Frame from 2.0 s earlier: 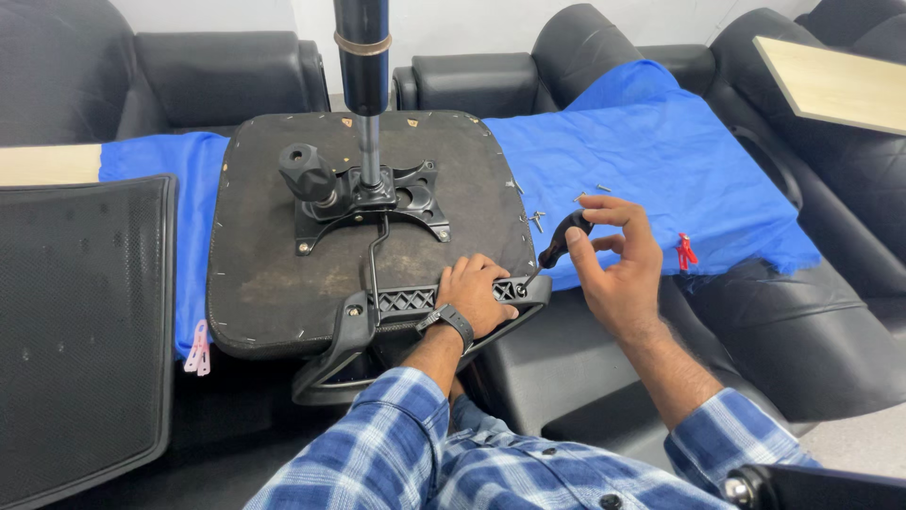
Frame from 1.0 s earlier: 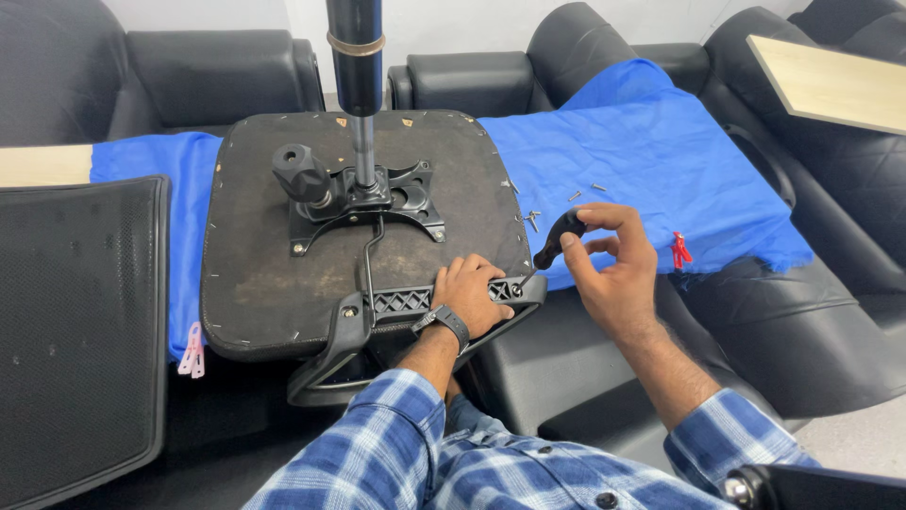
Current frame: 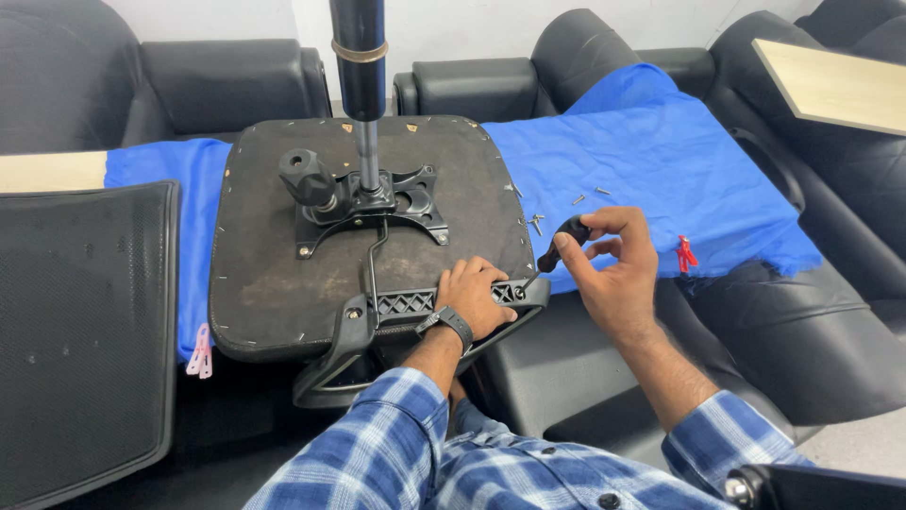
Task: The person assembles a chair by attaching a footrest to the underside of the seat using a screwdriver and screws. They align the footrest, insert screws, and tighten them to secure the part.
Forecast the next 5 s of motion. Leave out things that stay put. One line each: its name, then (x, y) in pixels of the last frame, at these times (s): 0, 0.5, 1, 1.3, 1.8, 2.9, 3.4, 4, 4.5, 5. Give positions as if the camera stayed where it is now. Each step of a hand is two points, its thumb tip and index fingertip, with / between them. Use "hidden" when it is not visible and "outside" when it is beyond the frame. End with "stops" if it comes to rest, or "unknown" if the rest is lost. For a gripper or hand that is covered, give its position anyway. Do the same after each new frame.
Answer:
right hand: (563, 240)/(590, 220) (547, 247)/(573, 221) (565, 232)/(593, 222) (577, 234)/(587, 214) (567, 234)/(586, 217) (556, 235)/(573, 204) (556, 231)/(571, 201) (564, 234)/(577, 210) (550, 245)/(569, 212) (554, 230)/(574, 204)

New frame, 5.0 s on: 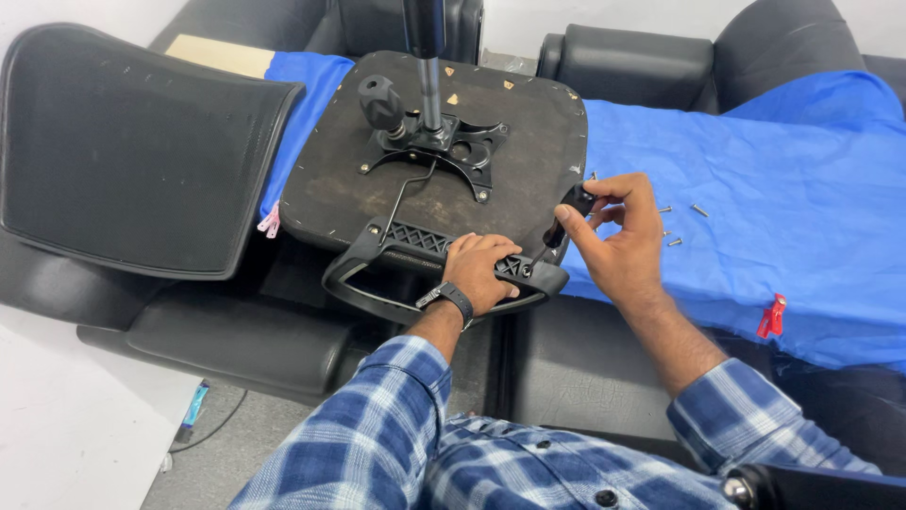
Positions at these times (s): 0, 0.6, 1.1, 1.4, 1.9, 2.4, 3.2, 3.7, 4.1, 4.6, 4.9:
black-handled screwdriver: (561, 224) (549, 218) (534, 204) (510, 203) (515, 190) (489, 198) (502, 197) (623, 297) (607, 287) (615, 266) (612, 280)
left hand: (515, 293)/(518, 252) (518, 293)/(519, 252) (486, 258)/(471, 278) (492, 247)/(480, 271) (498, 248)/(483, 272) (498, 248)/(486, 270) (491, 243)/(479, 273) (452, 225)/(453, 256) (454, 219)/(460, 245) (462, 218)/(469, 242) (463, 219)/(464, 241)
right hand: (564, 212)/(593, 190) (540, 227)/(569, 196) (556, 219)/(547, 185) (557, 225)/(536, 180) (536, 220)/(558, 173) (533, 221)/(525, 183) (560, 200)/(588, 175) (600, 232)/(605, 245) (558, 235)/(568, 263) (562, 226)/(579, 252) (562, 227)/(567, 255)

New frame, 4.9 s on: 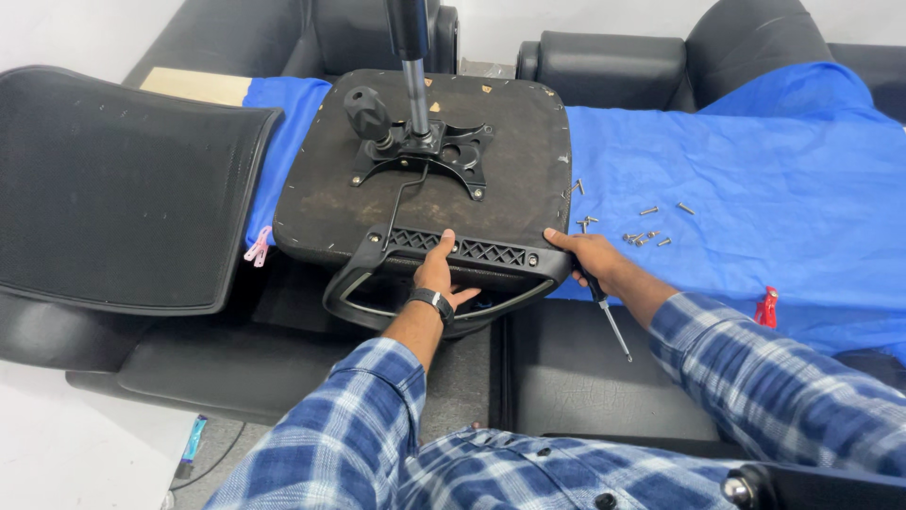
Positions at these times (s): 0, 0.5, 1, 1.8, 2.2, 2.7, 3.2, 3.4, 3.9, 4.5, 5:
black-handled screwdriver: (599, 293) (583, 297) (603, 215) (634, 175) (630, 149) stops
chair seat with gas lift and attached armrest: (423, 174) (418, 165) (415, 149) (424, 121) (429, 137) (440, 149) (436, 142) (438, 141) (472, 172) (469, 190) (440, 128)
left hand: (448, 232)/(451, 254) (438, 237)/(445, 254) (412, 252)/(427, 270) (396, 229)/(410, 244) (397, 230)/(411, 249) (418, 223)/(409, 254) (412, 218)/(396, 239) (415, 218)/(397, 240) (401, 204)/(371, 235) (351, 162)/(310, 170) (356, 34)/outside
right hand: (547, 233)/(555, 260) (543, 237)/(550, 266) (579, 199)/(589, 193) (630, 181)/(648, 157) (511, 94)/(523, 85) (470, 93)/(491, 88) (473, 93)/(495, 90) (475, 88)/(501, 79) (552, 85)/(580, 95) (598, 139)/(598, 169) (561, 149)/(531, 172)

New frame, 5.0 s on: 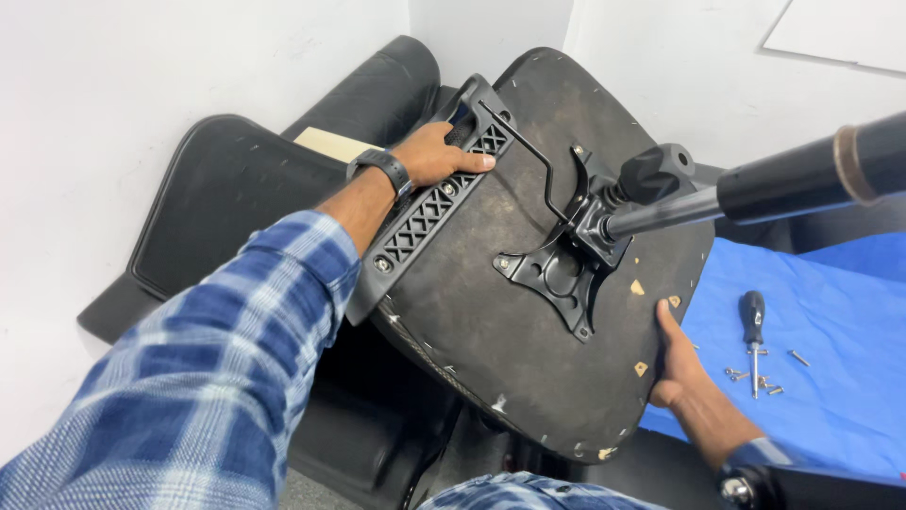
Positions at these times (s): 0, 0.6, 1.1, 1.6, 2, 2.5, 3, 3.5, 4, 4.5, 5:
chair seat with gas lift and attached armrest: (549, 258) (563, 258) (547, 265) (534, 266) (532, 280) (517, 272) (534, 265) (535, 278) (533, 274) (530, 276) (532, 284)
left hand: (495, 160)/(452, 120) (543, 148)/(532, 114) (547, 149)/(565, 124) (546, 162)/(566, 136) (544, 172)/(559, 148) (501, 178)/(501, 155) (424, 207)/(430, 206) (417, 219)/(421, 224) (433, 236)/(417, 241) (419, 251)/(404, 246) (371, 288)/(373, 289)
right hand: (662, 299)/(622, 310) (639, 331)/(595, 348) (542, 370)/(527, 394) (509, 353)/(497, 390) (532, 258)/(582, 247) (527, 161)/(535, 181) (573, 132)/(584, 151) (581, 147)/(592, 164) (566, 164)/(569, 181) (546, 186)/(553, 190) (676, 332)/(679, 342)

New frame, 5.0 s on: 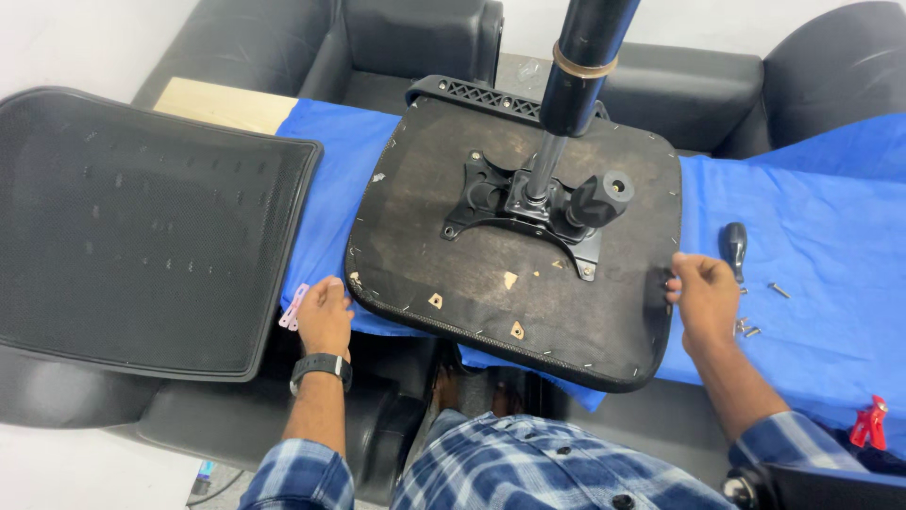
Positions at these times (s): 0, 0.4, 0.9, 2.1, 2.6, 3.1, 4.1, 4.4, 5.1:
chair seat with gas lift and attached armrest: (515, 229) (531, 229) (552, 227) (547, 230) (538, 222) (545, 215) (541, 235) stops
left hand: (337, 283)/(338, 279) (369, 239)/(362, 251) (411, 217)/(379, 234) (398, 240)/(391, 258) (394, 247)/(389, 265) (409, 272)/(410, 297) (371, 285)/(376, 284) (361, 295)/(365, 295) (442, 374)/(441, 379)
right hand: (679, 257)/(682, 264) (683, 291)/(670, 315) (701, 257)/(719, 290) (691, 262)/(715, 290) (681, 273)/(720, 291) (690, 271)/(724, 294) (680, 311)/(715, 301) (591, 325)/(600, 323) (551, 439)/(559, 440)

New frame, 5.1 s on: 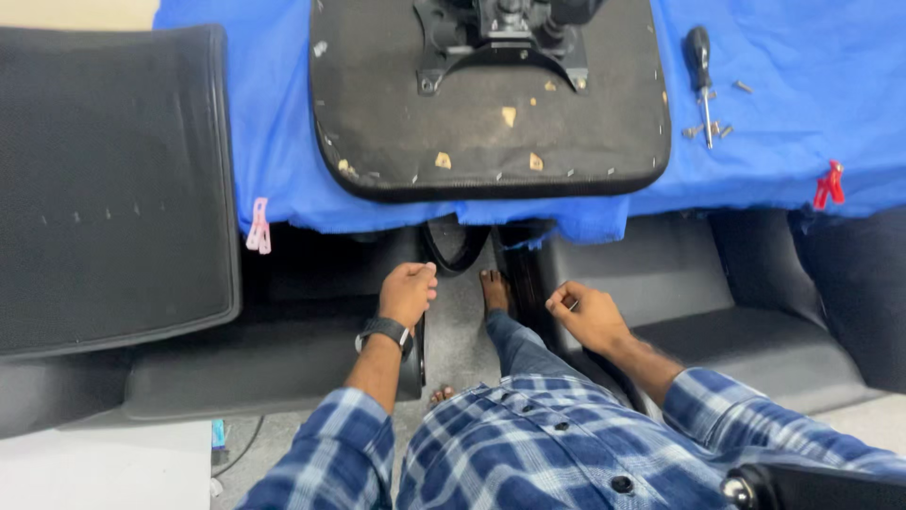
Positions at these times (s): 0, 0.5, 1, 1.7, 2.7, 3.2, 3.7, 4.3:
black loop armrest with lattice bar: (456, 244) (456, 244) (456, 244) (476, 218) (497, 261) (564, 314) (587, 309) (537, 251)
left hand: (435, 268)/(435, 275) (462, 291)/(453, 295) (487, 251)/(473, 261) (476, 250)/(460, 257) (523, 273)/(511, 267) (545, 339)/(545, 339) (403, 231)/(419, 231) (381, 159)/(383, 187)
right hand: (551, 304)/(558, 305) (554, 313)/(557, 317) (509, 264)/(504, 261) (498, 258)/(492, 263) (501, 236)/(494, 263) (549, 280)/(569, 300) (661, 331)/(646, 322) (610, 237)/(624, 223)

